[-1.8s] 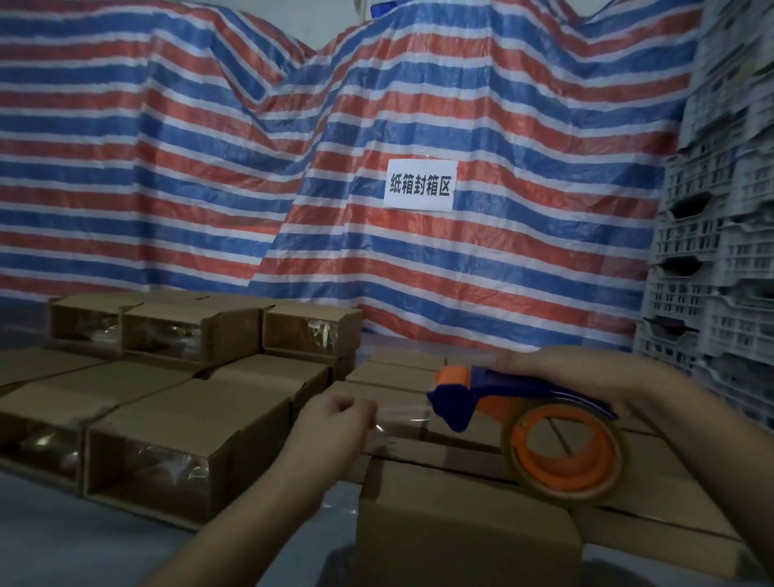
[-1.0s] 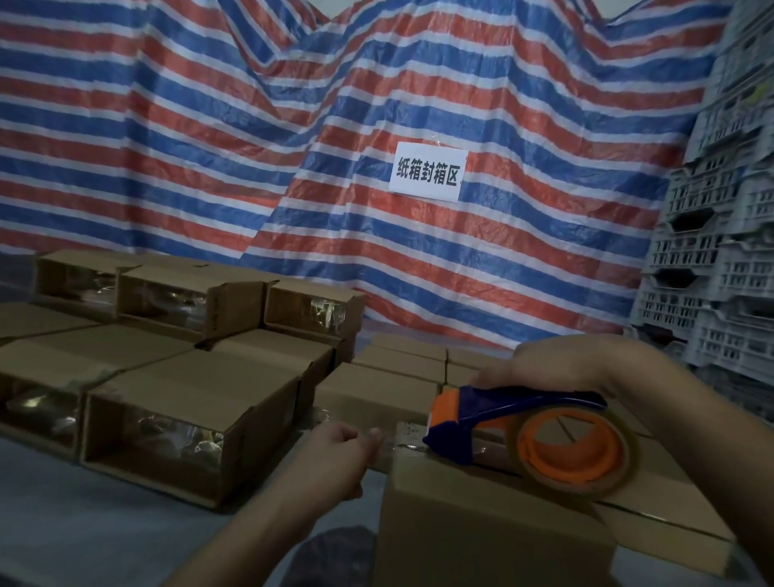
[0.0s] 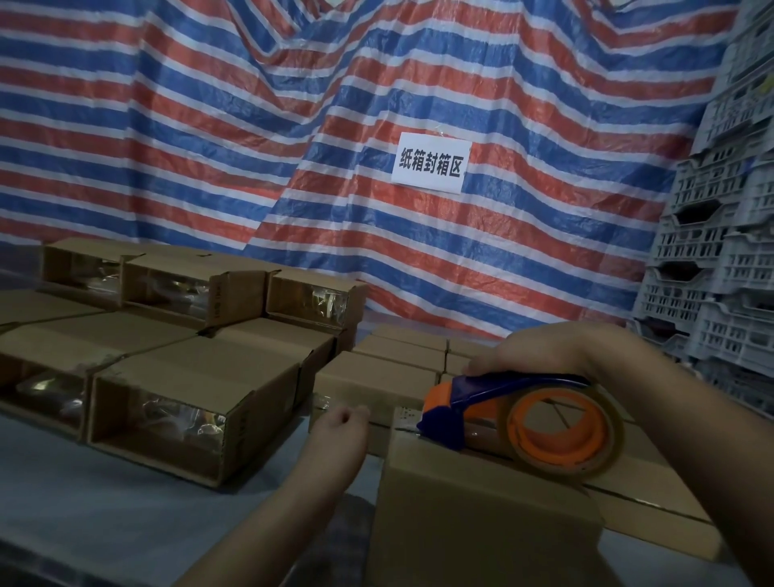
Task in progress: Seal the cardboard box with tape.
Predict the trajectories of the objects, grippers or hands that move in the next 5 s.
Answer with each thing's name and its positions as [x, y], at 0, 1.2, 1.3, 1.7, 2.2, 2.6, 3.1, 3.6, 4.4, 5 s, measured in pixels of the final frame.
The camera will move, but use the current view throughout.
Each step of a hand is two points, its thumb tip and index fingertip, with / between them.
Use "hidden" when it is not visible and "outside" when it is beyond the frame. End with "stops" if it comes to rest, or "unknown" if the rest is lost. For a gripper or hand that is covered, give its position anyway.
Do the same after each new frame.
blue and orange tape dispenser: [526, 421] [644, 457] [649, 459] [654, 463] [725, 510] [727, 518] outside outside outside outside
small cardboard box: [484, 511] [484, 511] [484, 511] [497, 526] [497, 528] [473, 504] [479, 505] [475, 512] [476, 513] [465, 512]
left hand: [361, 402]/[374, 423] [407, 404]/[410, 436] [403, 396]/[405, 426] [519, 497]/[501, 417] [518, 505]/[509, 416] [624, 543]/[589, 438] [623, 544]/[619, 460] [620, 543]/[609, 466] [613, 508]/[602, 465] [606, 503]/[593, 432]
right hand: [457, 364]/[478, 387] [549, 390]/[591, 425] [550, 391]/[593, 424] [557, 393]/[599, 429] [614, 429]/[664, 471] [620, 432]/[669, 477] [655, 470]/[687, 505] [650, 521]/[713, 539] [650, 387]/[596, 356] [582, 429]/[545, 411]

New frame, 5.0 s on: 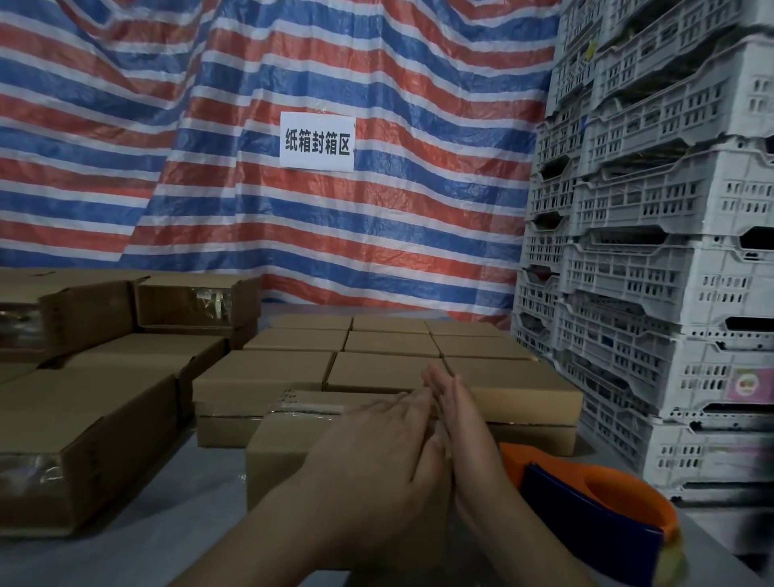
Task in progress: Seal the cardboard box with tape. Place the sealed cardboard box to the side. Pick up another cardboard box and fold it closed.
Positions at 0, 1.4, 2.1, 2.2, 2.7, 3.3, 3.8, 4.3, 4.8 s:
small cardboard box: [345, 478] [347, 490] [325, 208] [322, 220] [319, 288] [314, 302] stops
left hand: [450, 434]/[447, 375] [297, 480]/[270, 425] [284, 184]/[277, 196] [288, 201]/[282, 211] [295, 262]/[288, 270] [285, 271]/[278, 287] [276, 252]/[273, 252] [151, 186]/[201, 227] outside/[22, 222]
right hand: [444, 374]/[417, 365] [381, 551]/[416, 427] [359, 203]/[379, 204] [352, 209]/[371, 219] [340, 272]/[345, 290] [345, 274]/[357, 301] [345, 237]/[347, 261] [212, 229]/[216, 252] [15, 271]/outside

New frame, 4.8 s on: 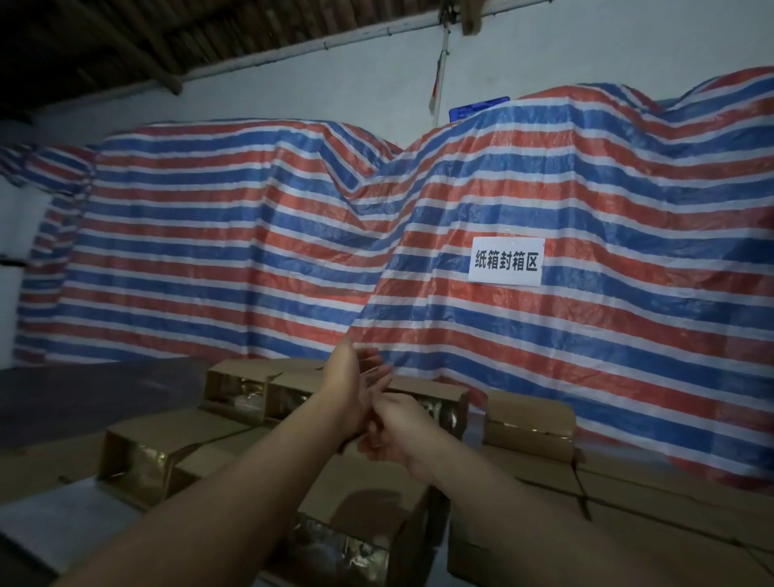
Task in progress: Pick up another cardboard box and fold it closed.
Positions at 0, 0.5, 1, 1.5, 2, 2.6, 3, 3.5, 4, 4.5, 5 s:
small cardboard box: [302, 395] [314, 401] [319, 403] [388, 383] [566, 519] outside outside outside outside outside outside
left hand: [359, 336]/[380, 351] [285, 349]/[293, 374] [283, 385]/[279, 368] [347, 332]/[357, 329] [558, 418]/[560, 427] [607, 513]/[655, 558] [598, 511]/[594, 492] [599, 516]/[618, 540] [563, 512]/[592, 542] [567, 542]/[591, 567] [600, 551]/[604, 557]
right hand: [370, 385]/[353, 408] [321, 394]/[335, 376] [337, 388]/[335, 386] [425, 341]/[426, 344] [643, 445]/[634, 450] [744, 526]/[733, 539] outside/[743, 555] outside/[735, 573] outside outside outside/[740, 574]

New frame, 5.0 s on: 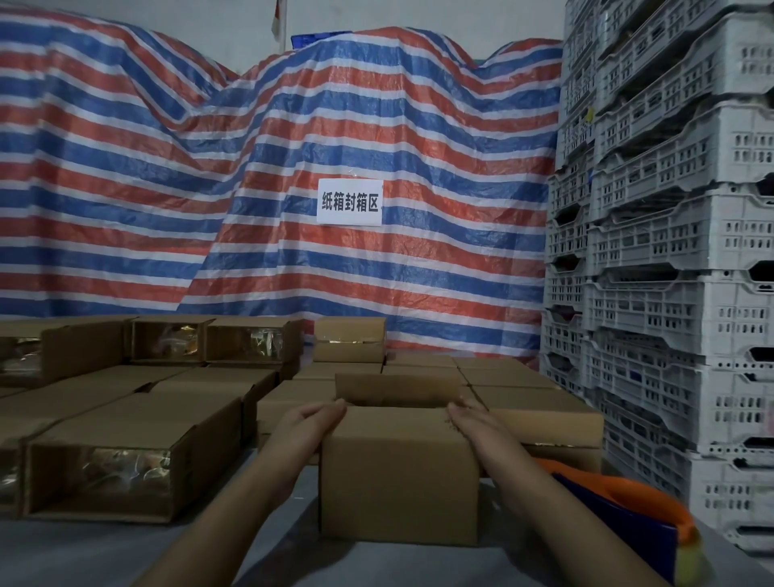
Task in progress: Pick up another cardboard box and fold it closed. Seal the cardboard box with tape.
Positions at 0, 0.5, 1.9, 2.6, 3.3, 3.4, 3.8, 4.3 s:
blue and orange tape dispenser: [623, 514] [623, 514] [574, 507] [455, 352] [419, 370] [427, 371] [438, 377] [421, 385]
small cardboard box: [399, 466] [399, 469] [401, 488] [399, 480] stops
left hand: [344, 400]/[353, 405] [345, 405]/[333, 361] [441, 436]/[423, 400] [394, 372]/[409, 389] [356, 367]/[367, 372] [348, 372]/[358, 375] [332, 375]/[339, 384] [318, 402]/[316, 409]
right hand: [445, 401]/[441, 394] [439, 414]/[448, 372] [551, 476]/[592, 490] [443, 294]/[443, 331] [394, 318]/[405, 346] [399, 321]/[412, 347] [400, 332]/[415, 357] [380, 349]/[404, 367]

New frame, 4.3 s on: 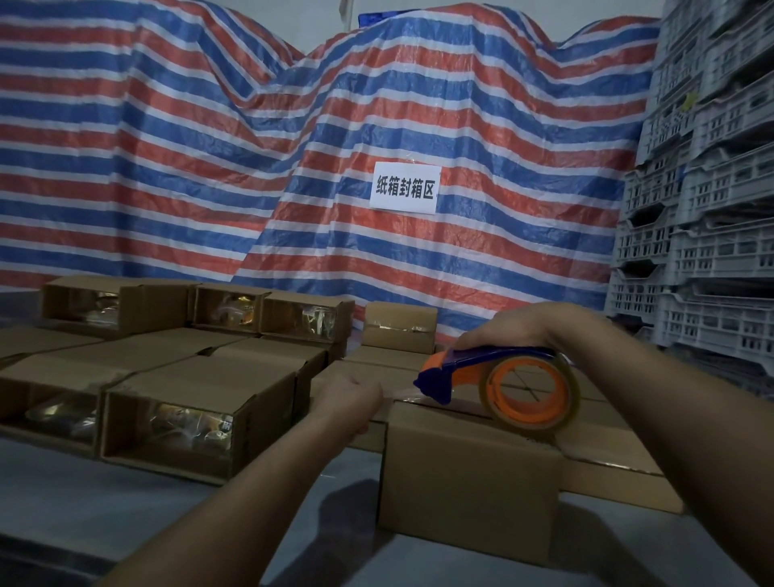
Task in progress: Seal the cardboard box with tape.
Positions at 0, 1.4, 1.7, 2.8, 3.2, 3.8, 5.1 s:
blue and orange tape dispenser: [502, 385] [497, 390] [493, 388] [612, 409] [656, 438] [705, 439] [663, 549]
small cardboard box: [469, 479] [469, 479] [469, 479] [475, 484] [477, 480] [489, 484] [485, 488]
left hand: [376, 388]/[373, 394] [386, 368]/[386, 394] [403, 391]/[403, 416] [502, 437]/[471, 414] [503, 440]/[475, 416] [567, 469]/[550, 411] [569, 479]/[554, 411]
right hand: [447, 340]/[471, 362] [438, 355]/[452, 366] [439, 356]/[461, 368] [535, 366]/[585, 389] [572, 393]/[612, 414] [625, 380]/[661, 417] [603, 473]/[667, 518]

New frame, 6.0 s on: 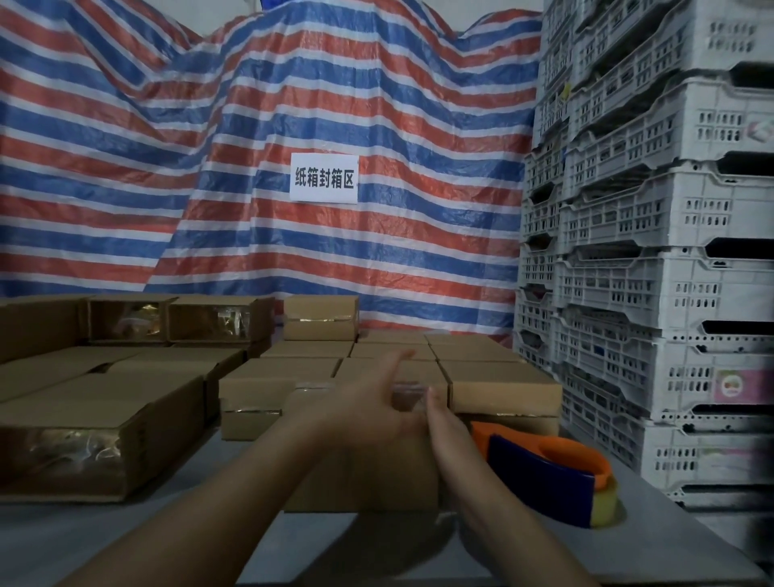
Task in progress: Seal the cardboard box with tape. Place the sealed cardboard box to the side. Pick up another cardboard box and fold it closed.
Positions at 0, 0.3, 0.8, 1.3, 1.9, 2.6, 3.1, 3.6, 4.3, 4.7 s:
small cardboard box: [363, 454] [362, 449] [362, 453] [391, 294] [400, 288] [394, 314] [395, 318] [388, 313] [388, 313] hidden
left hand: [426, 415]/[417, 343] [331, 397]/[295, 362] [320, 412]/[299, 396] [348, 247]/[340, 258] [385, 268]/[376, 268] [378, 300]/[369, 301] [383, 293]/[369, 297] [294, 227]/[294, 231] [61, 205]/[34, 244] outside
right hand: [425, 382]/[409, 388] [432, 382]/[416, 403] [417, 403]/[417, 405] [437, 260]/[439, 285] [426, 263]/[422, 287] [420, 297]/[419, 311] [417, 292]/[424, 309] [336, 233]/[343, 246] [122, 221]/[133, 240] outside/[18, 268]

